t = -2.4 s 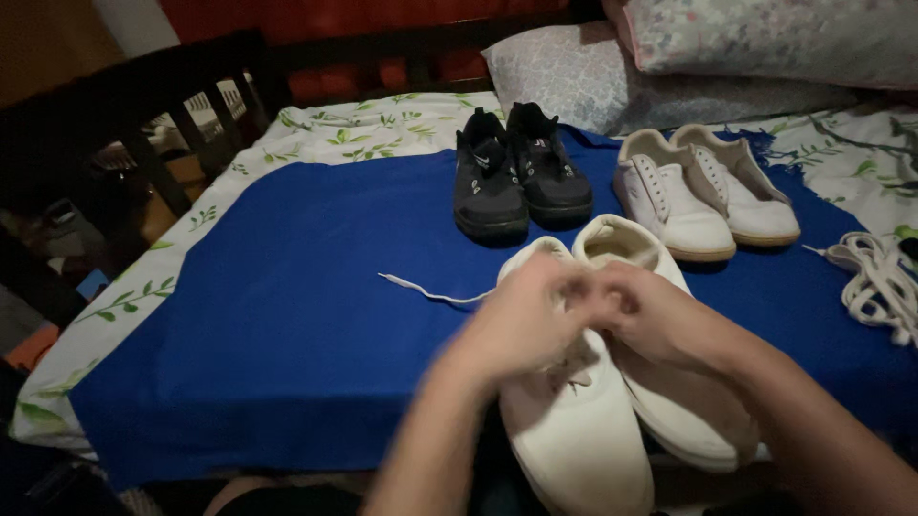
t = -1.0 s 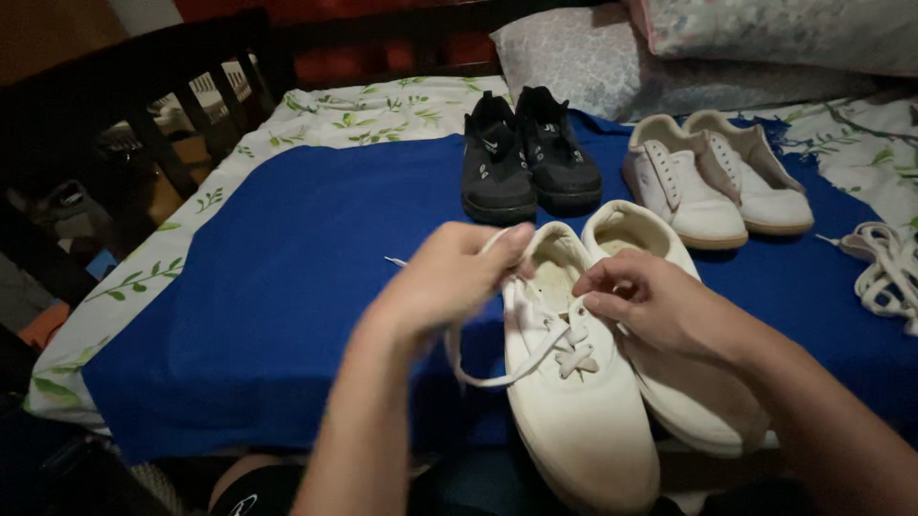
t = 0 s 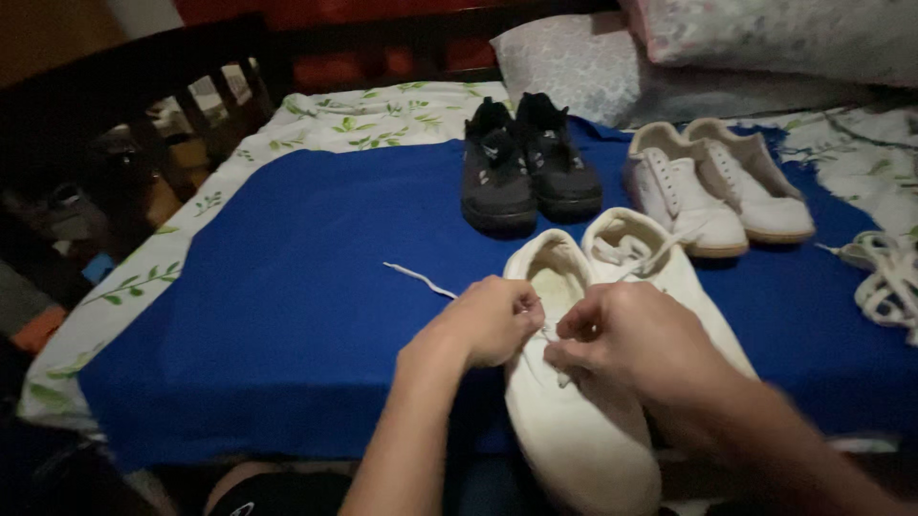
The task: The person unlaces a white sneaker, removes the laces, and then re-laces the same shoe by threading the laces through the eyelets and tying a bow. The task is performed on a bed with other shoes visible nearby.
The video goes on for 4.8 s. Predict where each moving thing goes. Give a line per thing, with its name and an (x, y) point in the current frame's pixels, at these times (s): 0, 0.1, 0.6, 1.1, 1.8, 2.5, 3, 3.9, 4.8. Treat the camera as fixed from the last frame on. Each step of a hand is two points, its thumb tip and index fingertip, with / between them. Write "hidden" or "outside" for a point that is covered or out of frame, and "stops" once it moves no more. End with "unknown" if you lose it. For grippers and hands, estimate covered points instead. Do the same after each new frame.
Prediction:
white shoelace: (556, 347) (556, 346) (567, 342) (568, 334) (559, 349) (574, 322) (591, 329) (587, 335) (582, 308)
left hand: (532, 320)/(532, 319) (533, 314)/(534, 314) (532, 310)/(529, 315) (529, 306)/(525, 314) (533, 316)/(528, 324) (526, 314)/(526, 321) (596, 361)/(574, 337) (605, 341)/(585, 334) (584, 198)/(586, 257)
right hand: (549, 349)/(565, 339) (548, 344)/(570, 338) (559, 326)/(568, 334) (593, 306)/(602, 350) (538, 347)/(554, 332) (762, 181)/(746, 186) (596, 308)/(587, 300) (582, 322)/(575, 315) (601, 312)/(589, 295)

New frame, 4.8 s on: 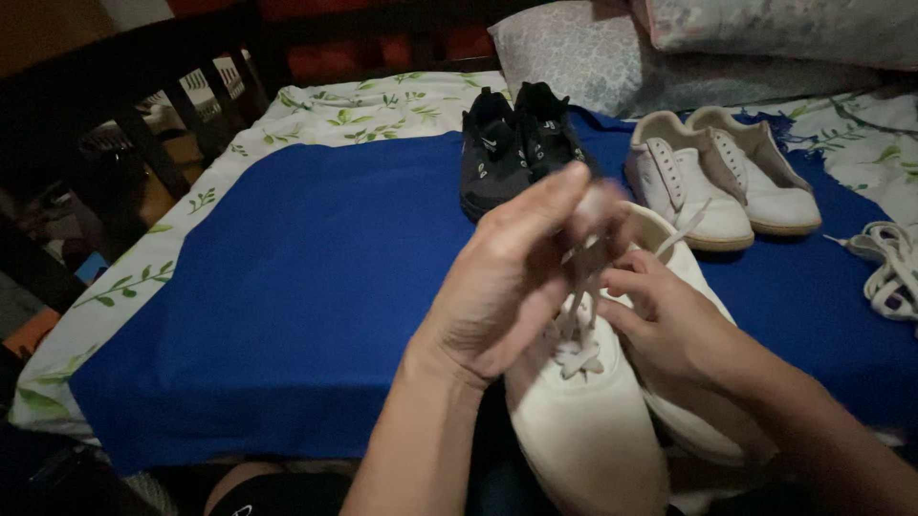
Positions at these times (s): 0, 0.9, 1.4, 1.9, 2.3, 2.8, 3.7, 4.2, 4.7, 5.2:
white canvas sneaker: (579, 373) (574, 379) (575, 385) (578, 388) (574, 381) (579, 389) (570, 368) (558, 363) (560, 361) (566, 366)
white shoelace: (579, 308) (533, 347) (542, 357) (558, 341) (571, 339) (557, 335) (575, 330) (567, 313) (569, 326) (570, 334)
left hand: (581, 195)/(583, 256) (462, 180)/(448, 147) (505, 373)/(479, 363) (547, 337)/(541, 313) (546, 324)/(534, 309) (551, 330)/(546, 322) (537, 310)/(535, 298) (521, 301)/(522, 298) (526, 304)/(525, 301) (503, 293)/(483, 281)
right hand: (599, 310)/(586, 292) (582, 315)/(586, 303) (561, 390)/(551, 376) (560, 372)/(580, 366) (592, 341)/(582, 354) (555, 370)/(574, 388) (629, 296)/(608, 336) (643, 276)/(665, 231) (656, 212)/(646, 200) (680, 297)/(689, 284)

